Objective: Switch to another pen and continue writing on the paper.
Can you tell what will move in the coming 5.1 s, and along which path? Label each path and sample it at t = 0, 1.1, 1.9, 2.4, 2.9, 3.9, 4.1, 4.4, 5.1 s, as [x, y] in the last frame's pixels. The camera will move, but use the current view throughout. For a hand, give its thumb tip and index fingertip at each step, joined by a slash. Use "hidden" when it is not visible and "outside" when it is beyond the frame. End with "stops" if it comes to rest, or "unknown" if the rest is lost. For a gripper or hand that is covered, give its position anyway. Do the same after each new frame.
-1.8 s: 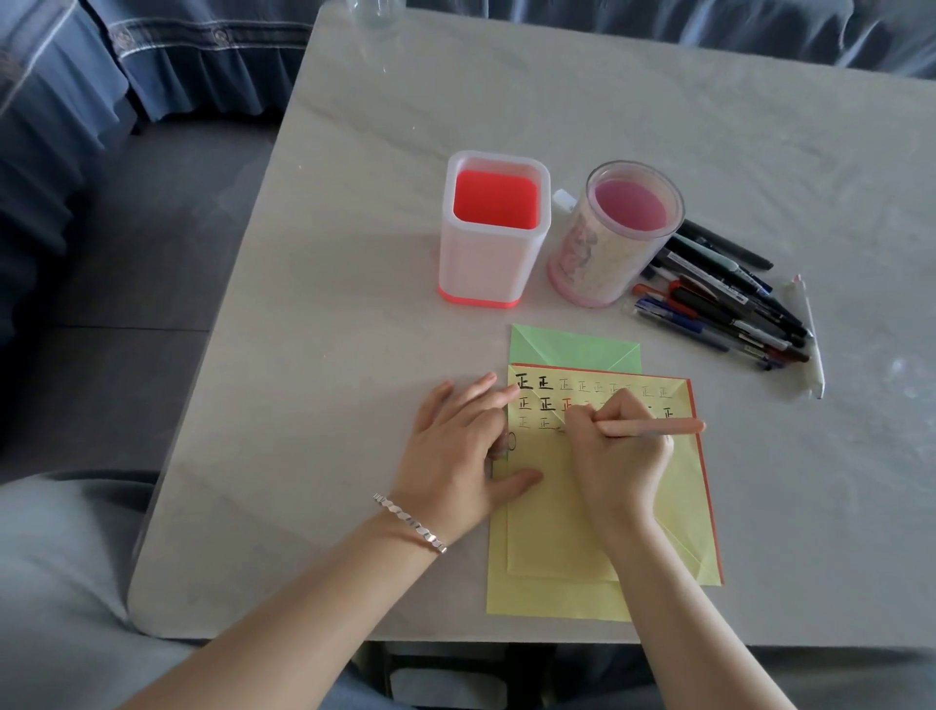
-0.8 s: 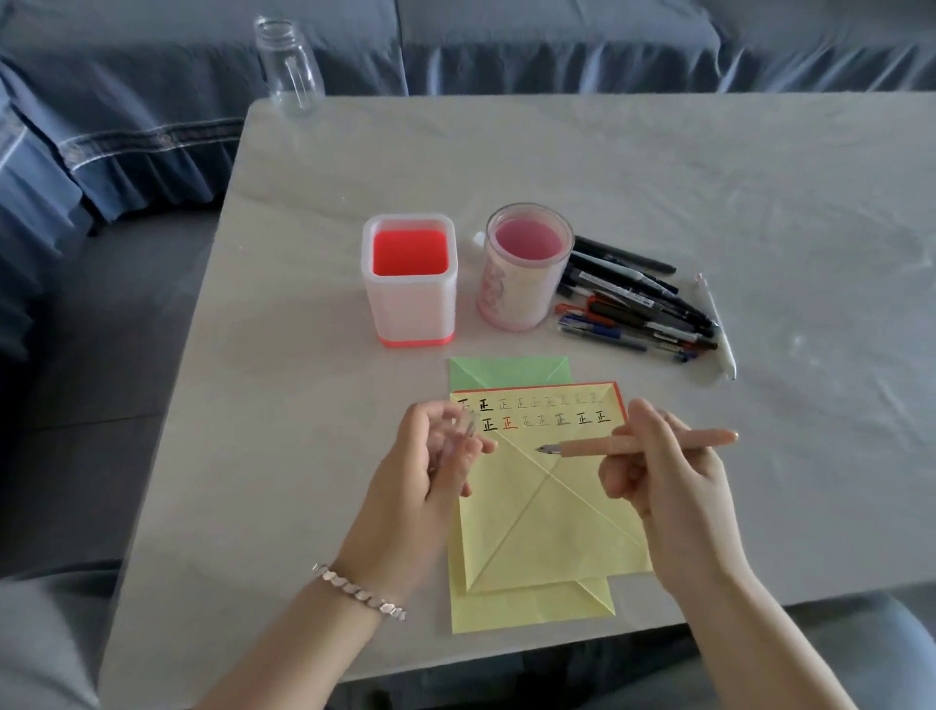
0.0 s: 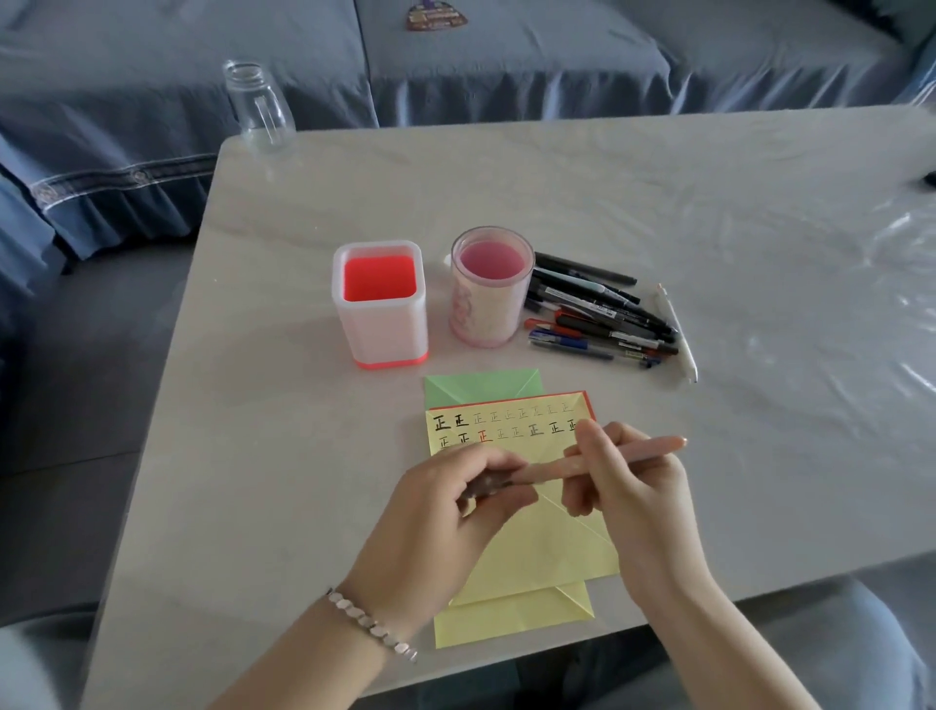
peach pen: [573, 467] [374, 421] [326, 409] stops
black gel pen with clear barrel: [591, 353] [577, 351] [519, 458] [575, 447] [595, 435] [556, 434] stops
left hand: [545, 494]/[546, 471] [354, 440]/[357, 425] [499, 459]/[500, 460] [512, 485]/[525, 494] [469, 490]/[449, 438] [480, 493]/[450, 443] stops
right hand: [581, 420]/[581, 469] [593, 350]/[581, 340] [519, 453]/[512, 454] [496, 428]/[532, 468] [546, 402]/[524, 412] [502, 420]/[517, 452] [503, 422]/[517, 451] [507, 422]/[517, 449] [509, 428]/[523, 453]

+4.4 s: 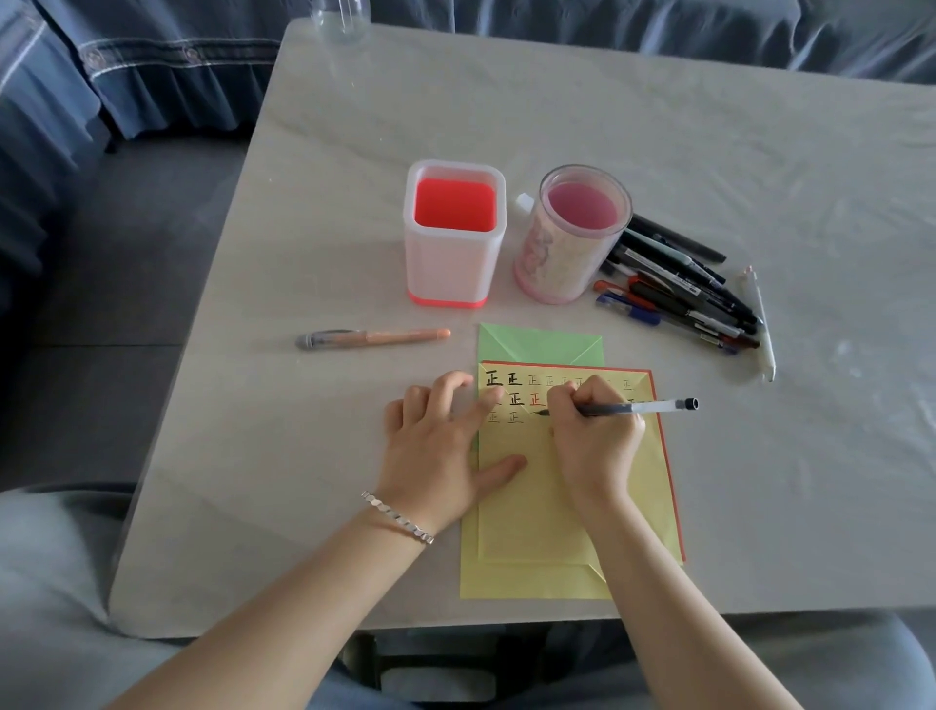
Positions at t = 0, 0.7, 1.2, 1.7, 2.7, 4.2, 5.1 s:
black gel pen with clear barrel: [617, 408] [621, 410] [619, 409] [622, 409] [717, 436] [714, 436] [414, 360]
blue gel pen: [664, 322] [664, 322] [664, 322] [664, 322] [664, 322] [664, 322] [656, 349]
left hand: [525, 455]/[499, 396] [525, 452]/[497, 394] [526, 454]/[499, 395] [527, 455]/[499, 396] [534, 417]/[533, 430] [599, 437]/[622, 436] [364, 387]/[367, 355]
right hand: [562, 387]/[572, 418] [564, 393]/[579, 423] [557, 396]/[575, 424] [568, 399]/[583, 425] [679, 381]/[654, 421] [656, 394]/[680, 454] [652, 348]/[645, 338]

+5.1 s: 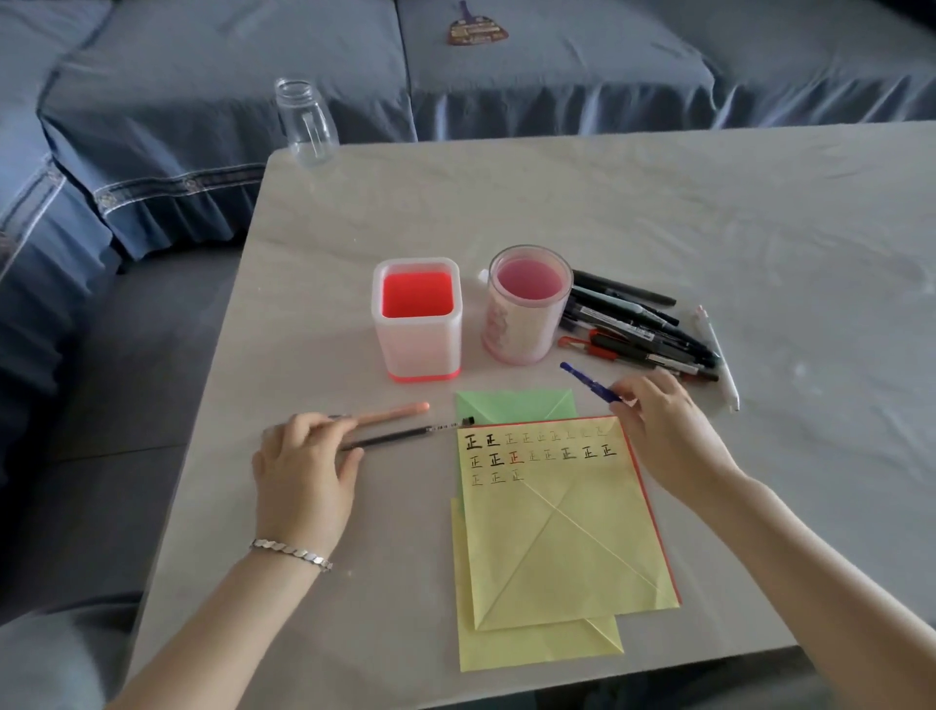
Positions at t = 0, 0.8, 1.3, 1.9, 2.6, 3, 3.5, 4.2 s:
blue gel pen: [614, 397] [605, 485] [629, 472] [618, 448] [606, 458] [605, 460] [607, 458] [612, 456]
left hand: [353, 467]/[353, 436] [548, 513]/[568, 523] [543, 507]/[516, 515] [528, 529]/[495, 505] [525, 533]/[489, 487] [523, 534]/[492, 466] [525, 533]/[493, 495] [525, 534]/[492, 499]
right hand: [614, 395]/[608, 385] [533, 461]/[547, 499] [562, 442]/[589, 481] [548, 416]/[566, 461] [553, 434]/[565, 470] [557, 438]/[567, 470] [553, 449]/[572, 475] [557, 439]/[572, 471]

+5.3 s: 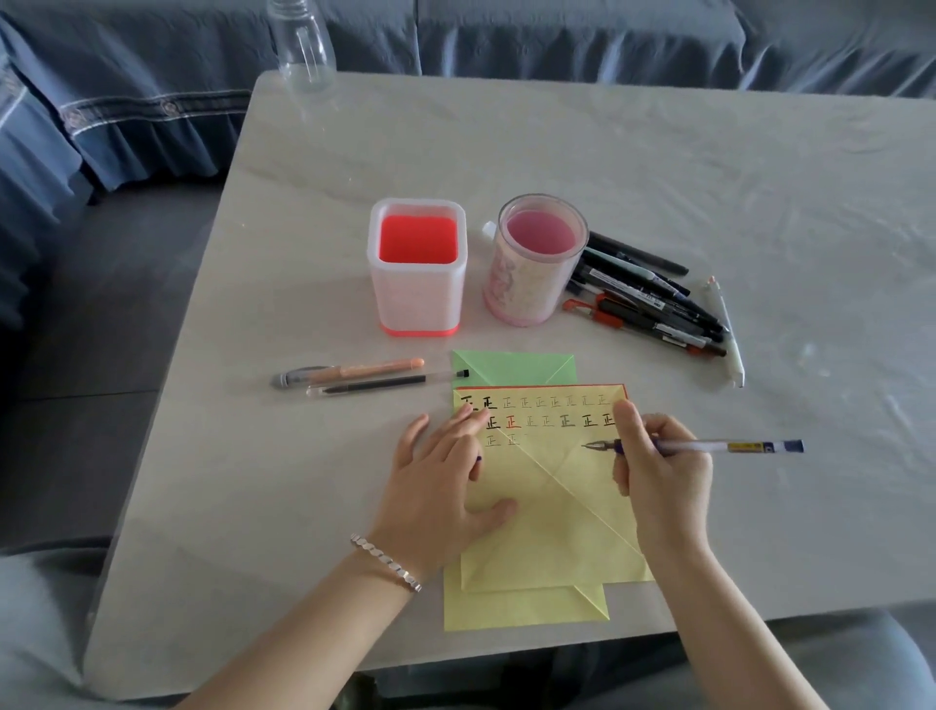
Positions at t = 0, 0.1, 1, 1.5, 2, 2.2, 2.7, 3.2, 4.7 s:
blue gel pen: [695, 447] [688, 450] [676, 462] [665, 485] [892, 507] outside hidden hidden hidden
red gel pen: [630, 326] [630, 326] [630, 326] [630, 326] [630, 326] [630, 326] [630, 326] [630, 326] [627, 385]
left hand: [517, 503]/[471, 480] [499, 471]/[475, 468] [528, 499]/[528, 465] [565, 513]/[582, 494] [730, 499]/[739, 488] [838, 497]/[832, 490] outside [798, 532]/[799, 534] [483, 435]/[475, 371]
right hand: [621, 400]/[623, 439] [620, 401]/[624, 440] [629, 447]/[591, 471] [623, 474]/[579, 499] [841, 493]/[743, 476] [885, 482]/[857, 500] outside [869, 546]/[866, 555] [630, 382]/[633, 384]

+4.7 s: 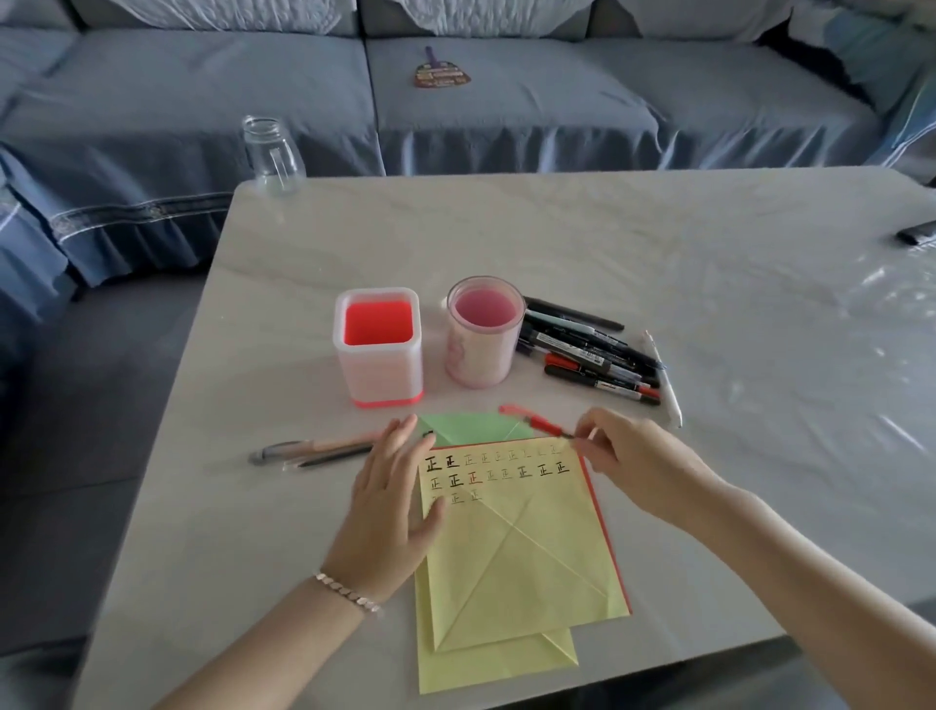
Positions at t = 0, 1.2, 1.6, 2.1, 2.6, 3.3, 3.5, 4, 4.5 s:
red gel pen: [570, 435] [622, 486] [570, 466] [558, 475] stops
left hand: [445, 492]/[436, 434] [486, 531]/[445, 546] [484, 550]/[452, 485] [483, 550]/[452, 500] [482, 549]/[451, 517] [480, 549]/[449, 523] [481, 549]/[450, 514] [481, 548]/[448, 530] [480, 548]/[448, 514]
right hand: [572, 432]/[576, 433] [570, 459]/[563, 483] [504, 439]/[515, 469] [510, 457]/[521, 490] [510, 459]/[522, 491] [510, 465]/[523, 491] [511, 465]/[522, 491] [506, 466]/[517, 492] [513, 470]/[527, 495]

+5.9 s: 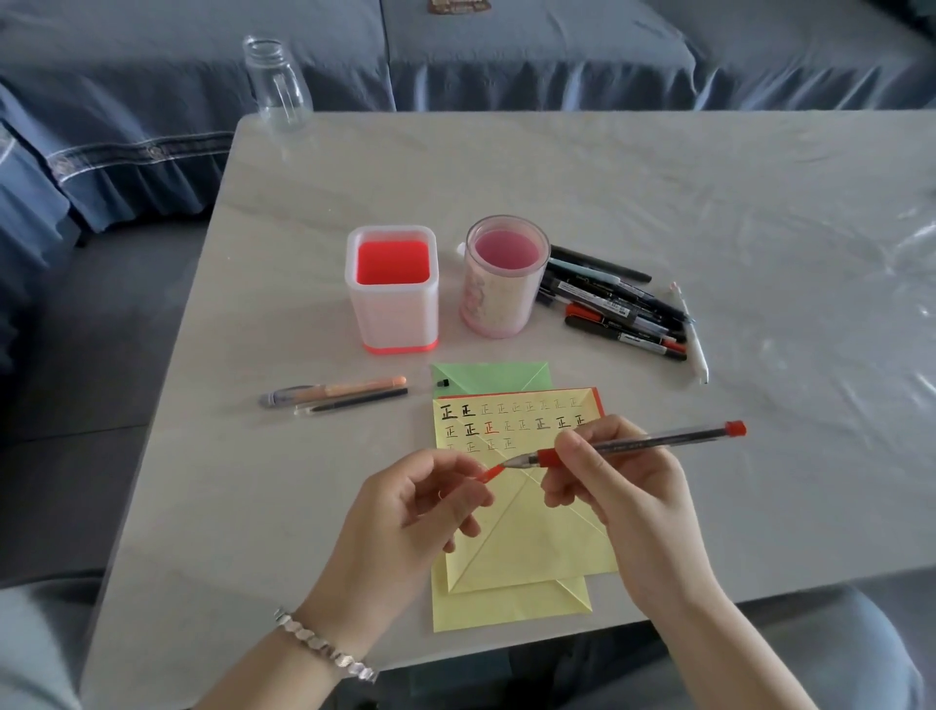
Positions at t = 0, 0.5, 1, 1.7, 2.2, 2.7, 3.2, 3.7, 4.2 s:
red gel pen: [624, 445] [599, 465] [551, 450] [380, 413] [371, 405] stops
black marker with silver label: [624, 338] [624, 338] [624, 338] [611, 364] [562, 456] [583, 441] [597, 467] [627, 439] [593, 425]
left hand: [488, 486]/[491, 473] [511, 488]/[525, 492] [499, 456]/[507, 459] [337, 443]/[332, 428] [516, 457]/[514, 445] [544, 468]/[547, 481] [564, 493]/[546, 536] [500, 497]/[467, 448] [498, 497]/[465, 430]
right hand: [560, 442]/[561, 458] [530, 478]/[531, 480] [520, 467]/[519, 464] [618, 366]/[619, 359] [543, 468]/[532, 451] [520, 422]/[554, 468] [544, 459]/[573, 490] [587, 412]/[571, 417] [537, 391]/[554, 429]

